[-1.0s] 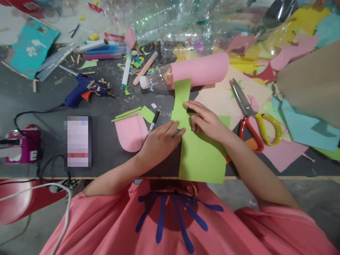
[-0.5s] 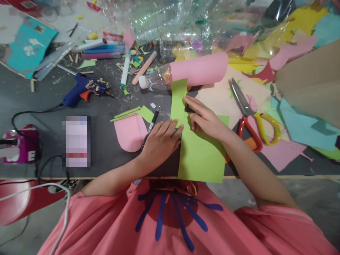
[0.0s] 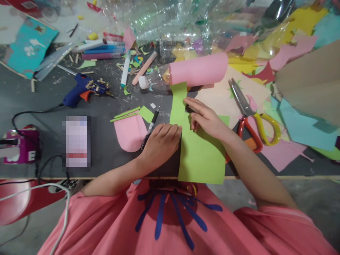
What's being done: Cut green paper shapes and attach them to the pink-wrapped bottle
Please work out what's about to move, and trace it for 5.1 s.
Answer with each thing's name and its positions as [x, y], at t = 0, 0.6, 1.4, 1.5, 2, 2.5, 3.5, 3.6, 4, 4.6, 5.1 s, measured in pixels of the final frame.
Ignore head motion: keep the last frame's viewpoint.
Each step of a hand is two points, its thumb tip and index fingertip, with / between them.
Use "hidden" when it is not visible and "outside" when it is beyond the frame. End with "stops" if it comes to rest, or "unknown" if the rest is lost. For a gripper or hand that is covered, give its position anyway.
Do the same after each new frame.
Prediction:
left hand: [176, 138]/[181, 129] [176, 140]/[182, 127] [176, 140]/[182, 130] [177, 141]/[182, 130] [177, 141]/[181, 129] [176, 141]/[181, 129] [177, 141]/[180, 130] [177, 141]/[180, 130] [177, 142]/[181, 133] [177, 143]/[181, 133] [175, 139]/[172, 136]
right hand: [191, 115]/[178, 100] [191, 114]/[177, 107] [190, 113]/[178, 104] [191, 113]/[178, 105] [190, 115]/[176, 103] stops

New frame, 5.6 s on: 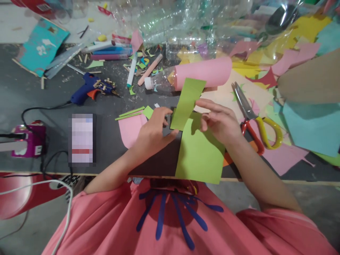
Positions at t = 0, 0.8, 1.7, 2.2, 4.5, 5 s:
large green paper sheet: [200, 151] [197, 162] [203, 152] [201, 137] [192, 135] [191, 134]
left hand: [174, 128]/[173, 114] [182, 137]/[187, 128] [181, 128]/[187, 134] [177, 131]/[182, 129] [169, 133]/[173, 121] [167, 131]/[171, 119]
right hand: [204, 114]/[192, 105] [208, 176]/[194, 189] [218, 145]/[204, 151] [194, 159]/[188, 168] unknown

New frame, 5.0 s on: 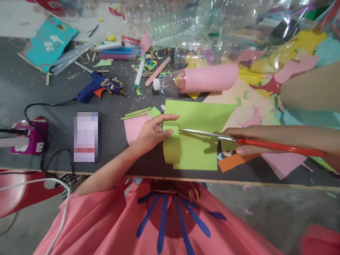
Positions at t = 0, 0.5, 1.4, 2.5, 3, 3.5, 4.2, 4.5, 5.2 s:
large green paper sheet: [197, 135] [196, 139] [196, 140] [197, 141] [198, 141] [210, 137] stops
green paper strip: hidden hidden hidden hidden hidden [173, 151] [168, 134] [169, 138] [188, 128]
red and yellow scissors: hidden hidden [222, 138] [221, 137] [221, 137] [239, 137] [252, 130] [250, 129] [260, 141]
left hand: [173, 132]/[178, 120] [176, 138]/[181, 123] [175, 139]/[182, 125] [176, 139]/[182, 125] [176, 139]/[184, 126] [174, 136]/[183, 118] [160, 119]/[164, 109] [164, 122]/[168, 112] [185, 133]/[183, 118]

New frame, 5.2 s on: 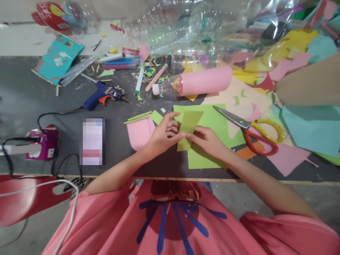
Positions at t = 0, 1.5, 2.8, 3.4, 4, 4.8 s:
green paper strip: [189, 128] [160, 108] [172, 118] [167, 109] [171, 111] [165, 120]
pink-wrapped plastic bottle: [195, 83] hidden [208, 120] [214, 112] [206, 114] [200, 122]
left hand: [185, 134]/[183, 120] [159, 111]/[151, 116] [175, 128]/[173, 114] [166, 113]/[169, 111] [172, 126]/[175, 108] [177, 133]/[169, 117]

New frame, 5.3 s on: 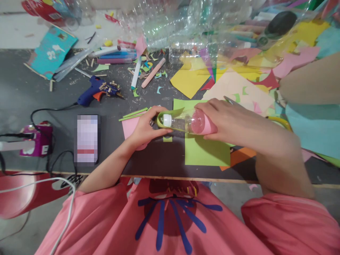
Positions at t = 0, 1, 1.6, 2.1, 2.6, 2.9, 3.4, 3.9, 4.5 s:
green paper strip: [160, 118] [161, 127] [160, 125] [158, 125] stops
pink-wrapped plastic bottle: [195, 122] [193, 125] [191, 125] stops
left hand: [173, 133]/[168, 114] [173, 134]/[178, 118] [173, 133]/[175, 115] stops
right hand: [201, 133]/[196, 116] [195, 134]/[191, 119] [180, 138]/[177, 112] [178, 138]/[177, 113] [176, 139]/[176, 113] [176, 139]/[175, 111] [175, 138]/[177, 117] [174, 137]/[177, 117] [176, 133]/[176, 117]

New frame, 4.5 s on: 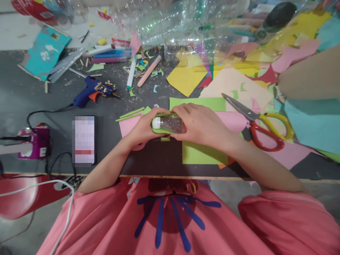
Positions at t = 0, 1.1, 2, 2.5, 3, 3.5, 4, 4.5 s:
green paper strip: [152, 125] [153, 125] [153, 125] [157, 117] [158, 112] [156, 114] stops
pink-wrapped plastic bottle: [186, 124] [187, 124] [187, 124] [190, 120] [193, 117] [191, 119] [189, 118] [189, 118]
left hand: [170, 134]/[170, 114] [171, 135]/[170, 114] [172, 134]/[169, 116] [161, 128]/[167, 110] [158, 111]/[157, 104] [156, 111]/[159, 114] [155, 111]/[153, 115] [154, 105]/[153, 113]
right hand: [174, 132]/[173, 116] [173, 137]/[173, 113] [174, 133]/[173, 117] [177, 130]/[177, 113] [178, 126]/[179, 108] [178, 128]/[179, 110] [178, 126]/[175, 111] [176, 127]/[174, 111]

